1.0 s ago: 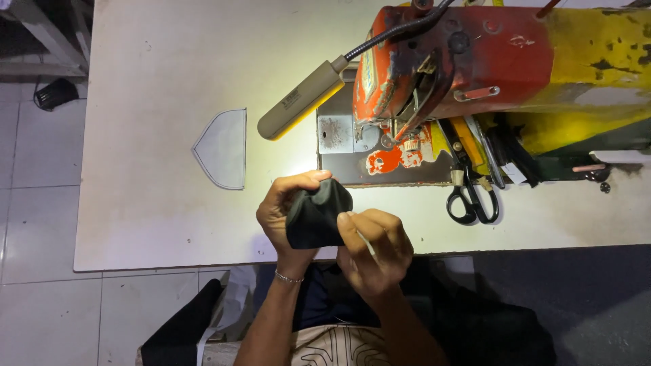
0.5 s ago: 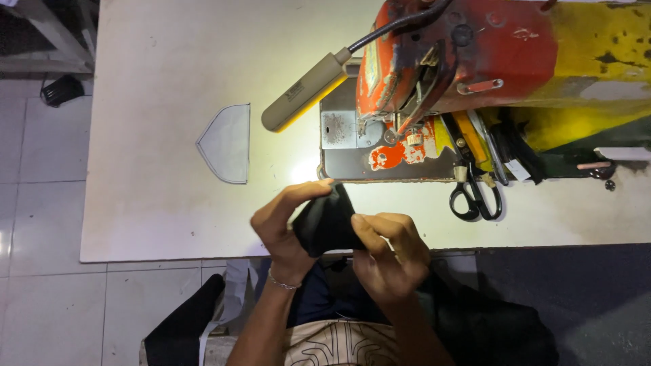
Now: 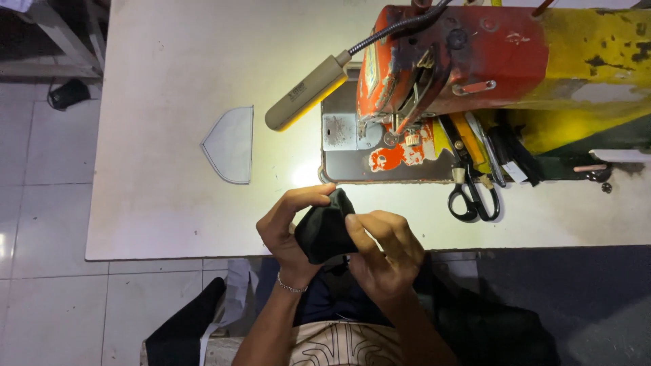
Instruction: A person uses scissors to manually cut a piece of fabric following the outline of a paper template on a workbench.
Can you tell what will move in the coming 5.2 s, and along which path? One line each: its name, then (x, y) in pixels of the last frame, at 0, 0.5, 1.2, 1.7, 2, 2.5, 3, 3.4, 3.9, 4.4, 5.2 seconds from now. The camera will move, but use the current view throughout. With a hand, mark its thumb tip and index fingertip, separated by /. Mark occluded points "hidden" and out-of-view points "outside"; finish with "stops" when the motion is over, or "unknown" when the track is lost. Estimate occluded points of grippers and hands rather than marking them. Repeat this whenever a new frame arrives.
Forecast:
dark green fabric piece: (325, 228) (322, 230) (341, 220) (339, 224) (331, 218) (335, 205) (344, 208) (345, 209) (342, 236) (330, 243) (330, 231)
left hand: (328, 203)/(327, 201) (321, 204)/(326, 198) (335, 205)/(344, 187) (351, 203)/(345, 179) (340, 201)/(339, 187) (322, 201)/(333, 176) (326, 193)/(348, 177) (339, 199)/(337, 174) (320, 222)/(333, 208) (336, 230)/(334, 223) (312, 198)/(304, 190)
right hand: (362, 228)/(347, 218) (359, 237)/(346, 221) (358, 226)/(359, 212) (361, 243)/(365, 225) (355, 234)/(353, 222) (374, 225)/(354, 193) (378, 211)/(354, 189) (373, 209)/(386, 193) (344, 262)/(391, 199) (356, 218)/(354, 212) (358, 236)/(363, 227)

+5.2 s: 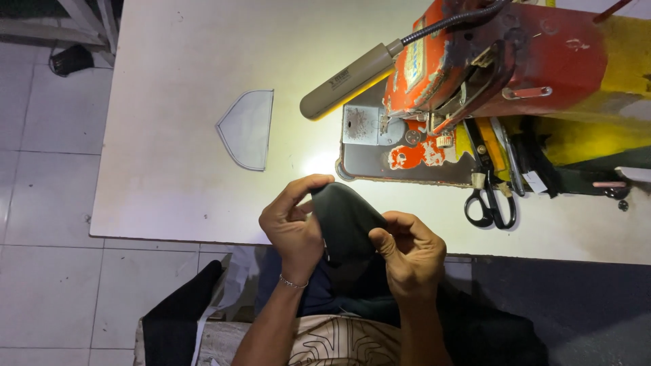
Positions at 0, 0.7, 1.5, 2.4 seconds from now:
dark green fabric piece: (347, 224) (361, 180) (369, 194) (398, 214)
black-handled tailor's scissors: (486, 185) (501, 176) (472, 257) (455, 272)
left hand: (333, 188)/(326, 179) (347, 165)/(348, 147) (335, 171)/(346, 150) (374, 199)/(379, 188)
right hand: (374, 231)/(379, 222) (468, 138)/(486, 134) (392, 213)/(409, 213) (412, 241)/(414, 259)

